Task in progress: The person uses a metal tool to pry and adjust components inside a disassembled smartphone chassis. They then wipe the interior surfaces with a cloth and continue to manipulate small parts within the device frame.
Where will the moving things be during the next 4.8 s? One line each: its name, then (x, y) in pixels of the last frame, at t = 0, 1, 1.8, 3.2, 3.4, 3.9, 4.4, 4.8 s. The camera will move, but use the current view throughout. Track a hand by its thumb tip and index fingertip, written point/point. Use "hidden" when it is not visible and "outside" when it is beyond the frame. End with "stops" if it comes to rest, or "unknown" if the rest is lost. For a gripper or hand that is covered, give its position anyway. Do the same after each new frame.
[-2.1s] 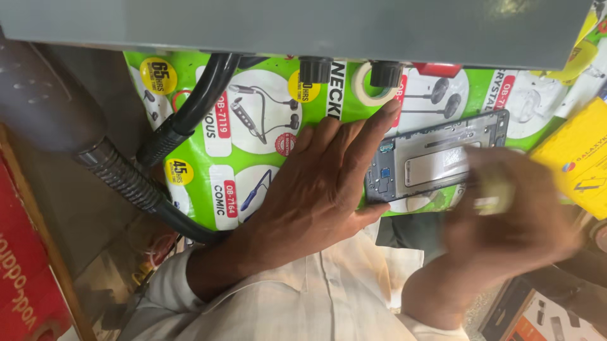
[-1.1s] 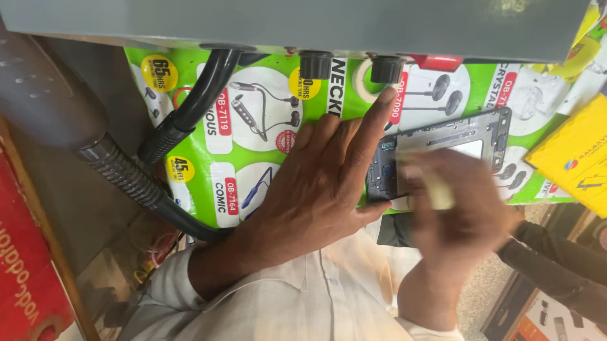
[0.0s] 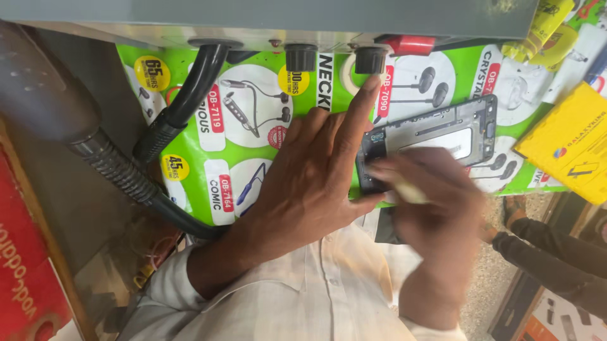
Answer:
disassembled smartphone chassis: (427, 145) (427, 145) (427, 145) (375, 173) (427, 212) (533, 300) (519, 309) (506, 307)
small pale yellow cloth: (406, 187) (415, 208) (397, 199) (515, 136) stops
left hand: (379, 199)/(370, 80) (368, 217)/(387, 117) (368, 200)/(377, 106) (411, 230)/(424, 148) (495, 207)/(510, 160) outside outside outside
right hand: (397, 175)/(396, 151) (398, 199)/(412, 191) (418, 217)/(399, 188) (374, 223)/(412, 176) (562, 177)/outside outside outside outside

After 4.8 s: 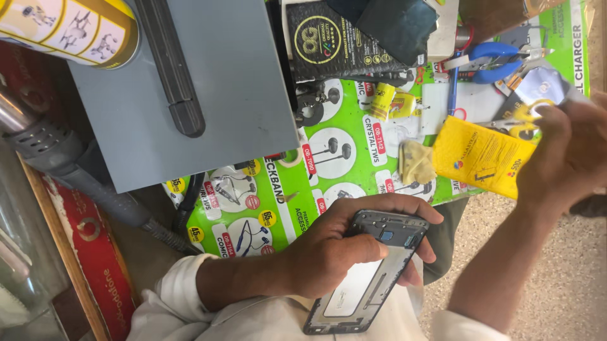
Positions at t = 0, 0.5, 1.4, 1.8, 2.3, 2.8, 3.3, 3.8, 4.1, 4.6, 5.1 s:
disassembled smartphone chassis: (364, 273) (357, 269) (352, 269) (349, 267) (349, 268) (344, 264) (345, 263) (345, 264) (347, 263) (347, 258) (348, 256)
thin metal pry tool: hidden hidden (432, 283) (427, 286) (431, 288) (435, 283) (433, 285) (442, 285) (443, 273) (445, 264) (447, 269)
left hand: (377, 255)/(433, 221) (370, 253)/(424, 220) (371, 258)/(411, 226) (378, 257)/(411, 222) (392, 254)/(416, 220) (385, 246)/(414, 225) (392, 247)/(415, 223) (382, 263)/(404, 251) (384, 260)/(410, 247) (385, 250)/(416, 223) (384, 252)/(416, 227)
right hand: (551, 115)/(555, 112) (554, 241)/(571, 223) (412, 272)/(449, 274) (410, 276)/(443, 282) (423, 271)/(447, 279) (428, 271)/(447, 274) (424, 269)/(444, 279) (437, 267)/(456, 273) (444, 256)/(461, 264) (439, 252)/(456, 259) (440, 256)/(458, 264)

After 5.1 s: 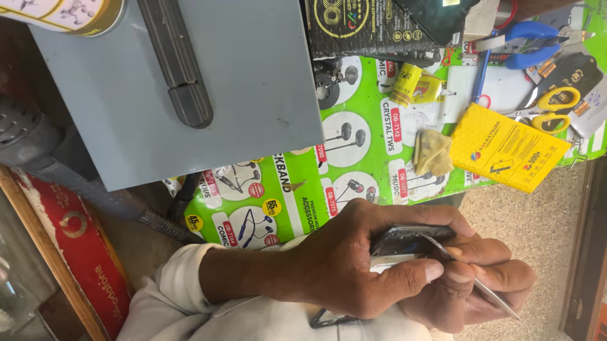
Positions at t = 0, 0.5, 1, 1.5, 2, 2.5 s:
thin metal pry tool: (471, 277) (469, 276) (467, 295) (466, 284) (462, 277) (462, 282)
left hand: (423, 273)/(457, 246) (424, 272)/(454, 241) (409, 261)/(456, 240) (412, 254)/(456, 233) (415, 249)/(457, 224) (416, 249)/(458, 226)
right hand: (466, 264)/(483, 271) (459, 264)/(471, 273) (466, 278)/(477, 291) (463, 270)/(469, 279) (459, 260)/(465, 272) (459, 261)/(465, 277)

